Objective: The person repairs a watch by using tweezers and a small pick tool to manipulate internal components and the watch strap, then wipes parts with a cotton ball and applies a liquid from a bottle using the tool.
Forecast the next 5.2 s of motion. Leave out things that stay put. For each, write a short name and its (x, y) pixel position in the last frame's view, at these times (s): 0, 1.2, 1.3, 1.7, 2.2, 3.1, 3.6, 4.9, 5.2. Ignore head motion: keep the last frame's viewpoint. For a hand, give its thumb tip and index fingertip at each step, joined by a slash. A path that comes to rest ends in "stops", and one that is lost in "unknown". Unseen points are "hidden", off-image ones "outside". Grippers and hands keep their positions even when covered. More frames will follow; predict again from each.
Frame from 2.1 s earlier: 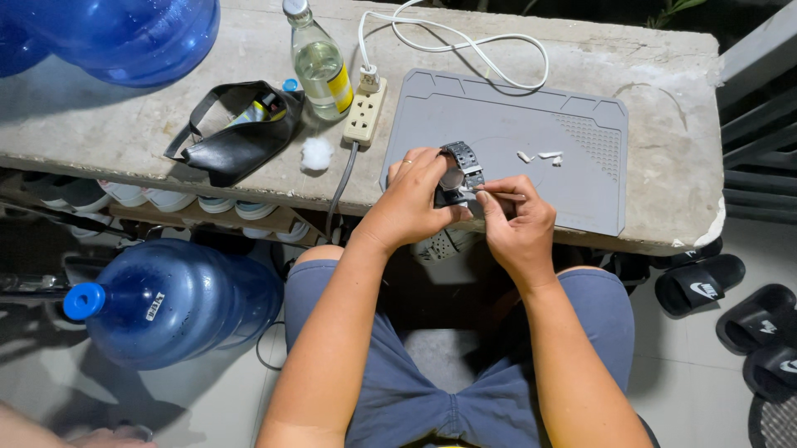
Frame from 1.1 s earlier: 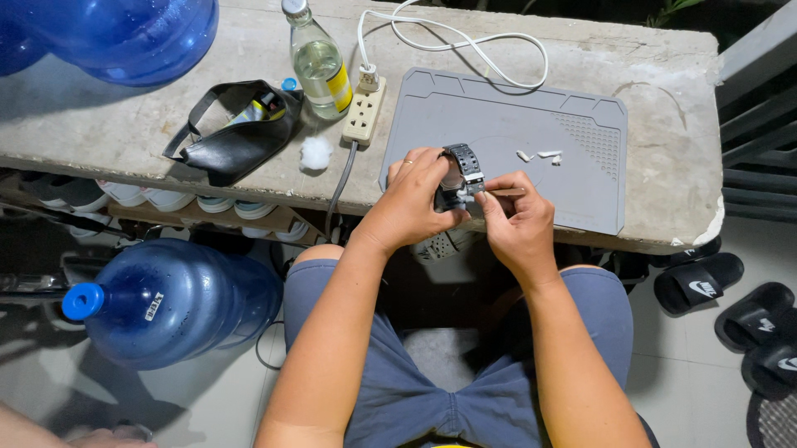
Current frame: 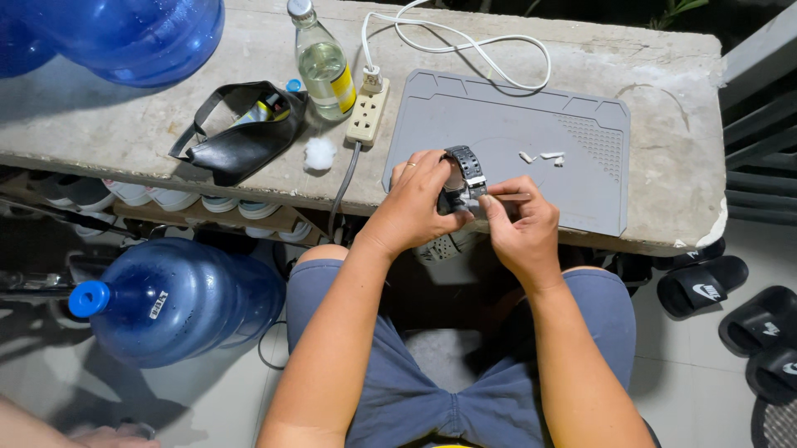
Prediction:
black wristwatch: (461, 178) (459, 179) (459, 180) (459, 180) (459, 180) (446, 191) stops
metal tweezers: (503, 198) (511, 197) (506, 201) (508, 199) (501, 204) (530, 202) (507, 205) stops
small cotton wad: (466, 195) (475, 198) (476, 202) (472, 200) (468, 204) (501, 185) (477, 185) stops
left hand: (466, 220)/(454, 181) (479, 219)/(452, 177) (479, 219)/(451, 178) (480, 219)/(452, 177) (477, 218)/(452, 176) (462, 215)/(442, 194) stops
right hand: (484, 195)/(486, 193) (495, 194)/(501, 193) (490, 195)/(493, 193) (489, 196)/(493, 193) (487, 199)/(489, 196) (519, 197)/(535, 203) (487, 198)/(502, 205) stops

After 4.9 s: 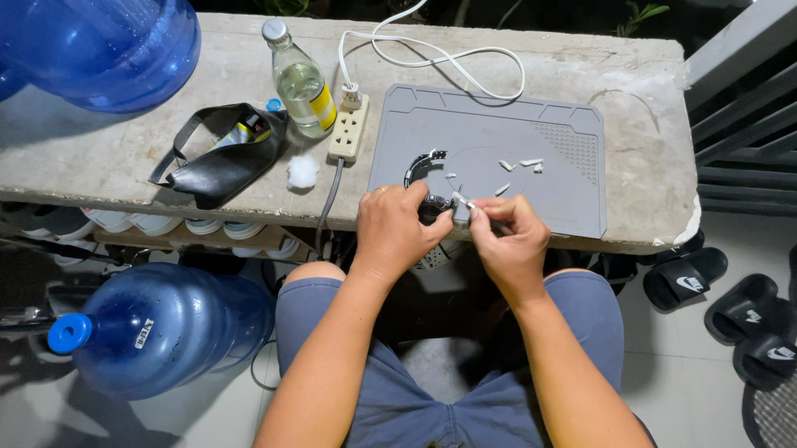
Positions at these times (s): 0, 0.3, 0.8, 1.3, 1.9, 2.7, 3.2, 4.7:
black wristwatch: (430, 200) (430, 199) (431, 203) (436, 198) (434, 195) (430, 167) (429, 167) (437, 174)
metal tweezers: (487, 217) (487, 216) (502, 208) (504, 217) (504, 208) (487, 211) stops
small cotton wad: (457, 197) (458, 197) (474, 187) (468, 199) (482, 193) (463, 196) (462, 200) (469, 195)
left hand: (449, 216)/(421, 207) (449, 217)/(422, 206) (448, 221)/(425, 205) (447, 221)/(448, 204) (451, 214)/(443, 198) (459, 197)/(458, 194) (459, 201)/(454, 202) (460, 207)/(457, 202)
right hand: (476, 208)/(487, 214) (476, 209)/(487, 214) (490, 198)/(501, 202) (491, 211)/(493, 205) (501, 201)/(503, 197) (482, 206)/(483, 197) (486, 217)/(484, 203) (481, 207)/(476, 199)

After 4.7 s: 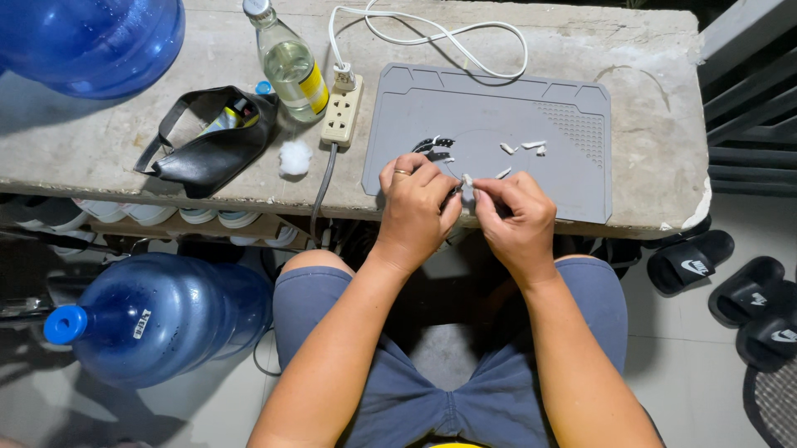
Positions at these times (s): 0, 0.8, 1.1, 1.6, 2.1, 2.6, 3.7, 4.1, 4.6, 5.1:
black wristwatch: (433, 159) (434, 175) (435, 180) (438, 190) (433, 193) stops
metal tweezers: (486, 197) (499, 191) (497, 198) (492, 211) (477, 214) (468, 207) (473, 214) (468, 205) (484, 191) (477, 198)
small cotton wad: (467, 180) (478, 170) (473, 176) (466, 187) (451, 194) (441, 185) (448, 188) (442, 177) stops
left hand: (457, 193)/(455, 188) (455, 192)/(450, 186) (450, 208)/(448, 162) (457, 204)/(449, 183) (452, 206)/(444, 189) (450, 206)/(441, 189) (453, 209)/(446, 193) (448, 201)/(439, 186) stops
right hand: (479, 192)/(474, 184) (488, 183)/(483, 175) (484, 188)/(479, 180) (478, 198)/(472, 189) (470, 205)/(457, 197) (464, 200)/(451, 193) (468, 206)/(456, 200) (461, 196)/(451, 189) (481, 184)/(472, 167) (470, 188)/(459, 182)

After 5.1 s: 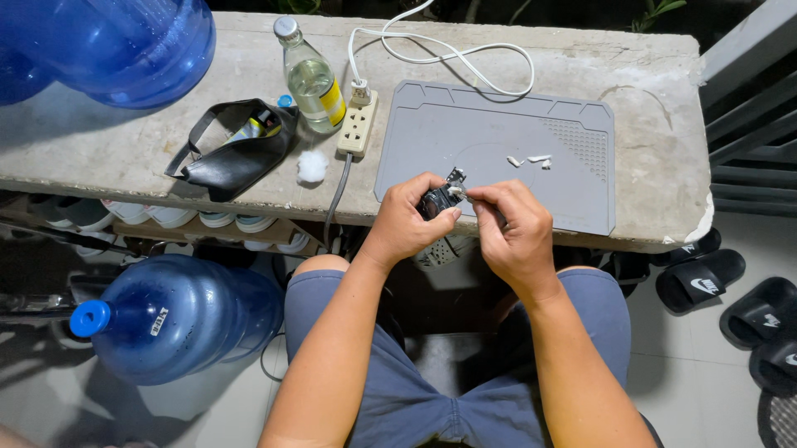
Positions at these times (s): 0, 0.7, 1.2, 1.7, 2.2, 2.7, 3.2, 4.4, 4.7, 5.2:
metal tweezers: (486, 208) (485, 207) (479, 208) (478, 208) (477, 207) (493, 206) (483, 222) (505, 219) (487, 221) (489, 223)
small cotton wad: (456, 192) (459, 193) (453, 189) (453, 192) (455, 192) (471, 189) (456, 198) (478, 201) (459, 202) (461, 210)
left hand: (456, 212)/(451, 192) (453, 191)/(455, 184) (447, 185)/(450, 182) (448, 188)/(452, 182) (450, 190)/(454, 184) (453, 207)/(447, 157) (448, 215)/(448, 198) (450, 219)/(451, 203) stops
right hand: (479, 198)/(469, 192) (477, 206)/(470, 196) (472, 205)/(467, 191) (473, 205)/(467, 192) (477, 204)/(468, 195) (491, 201)/(482, 191) (476, 214)/(467, 204) (496, 214)/(488, 205) (479, 214)/(469, 207) (482, 218)/(471, 210)

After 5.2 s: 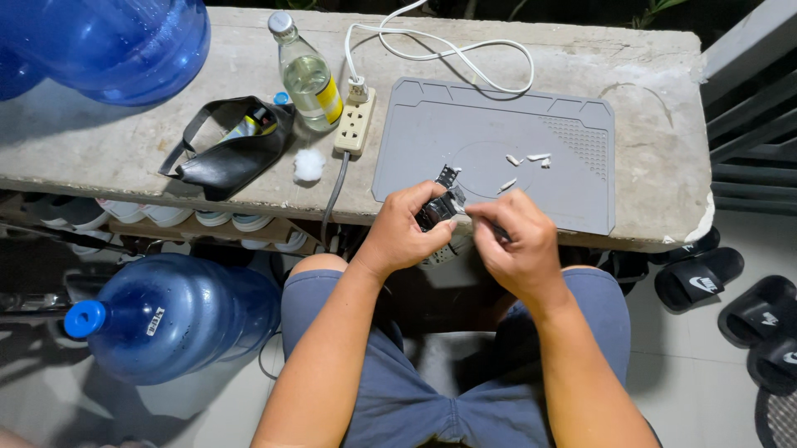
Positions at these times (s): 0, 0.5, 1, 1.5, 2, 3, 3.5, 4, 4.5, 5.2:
black wristwatch: (437, 207) (426, 193) (427, 194) (424, 192) (431, 196) (434, 206) stops
small cotton wad: (458, 209) (464, 200) (451, 204) (451, 202) (471, 189) (452, 208) (451, 199) stops
left hand: (451, 223)/(450, 205) (452, 207)/(444, 188) (447, 209)/(440, 189) (444, 205)/(435, 188) (451, 211)/(444, 189) (455, 218)/(454, 204) (456, 220)/(457, 205) (456, 217)/(455, 205) (457, 218)/(455, 202) (456, 219)/(457, 198)
right hand: (479, 218)/(467, 210) (484, 213)/(477, 202) (471, 217)/(464, 206) (471, 216)/(464, 204) (487, 205)/(480, 194) (477, 216)/(464, 208) stops

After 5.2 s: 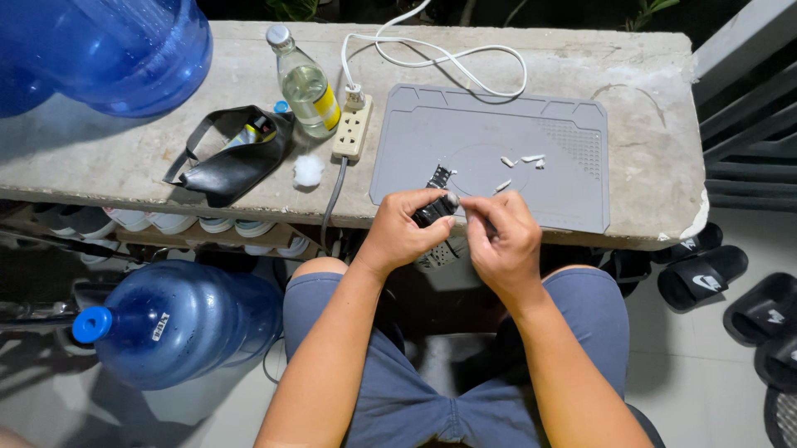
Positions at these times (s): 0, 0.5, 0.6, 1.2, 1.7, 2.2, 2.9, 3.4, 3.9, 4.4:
left hand: (453, 220)/(454, 199) (451, 219)/(453, 198) (450, 218)/(453, 197) (450, 217)/(452, 197) (450, 218)/(452, 198) (449, 217)/(451, 198) (449, 217)/(449, 200) (449, 217)/(450, 199) (444, 213)/(446, 198) (438, 207)/(439, 188)

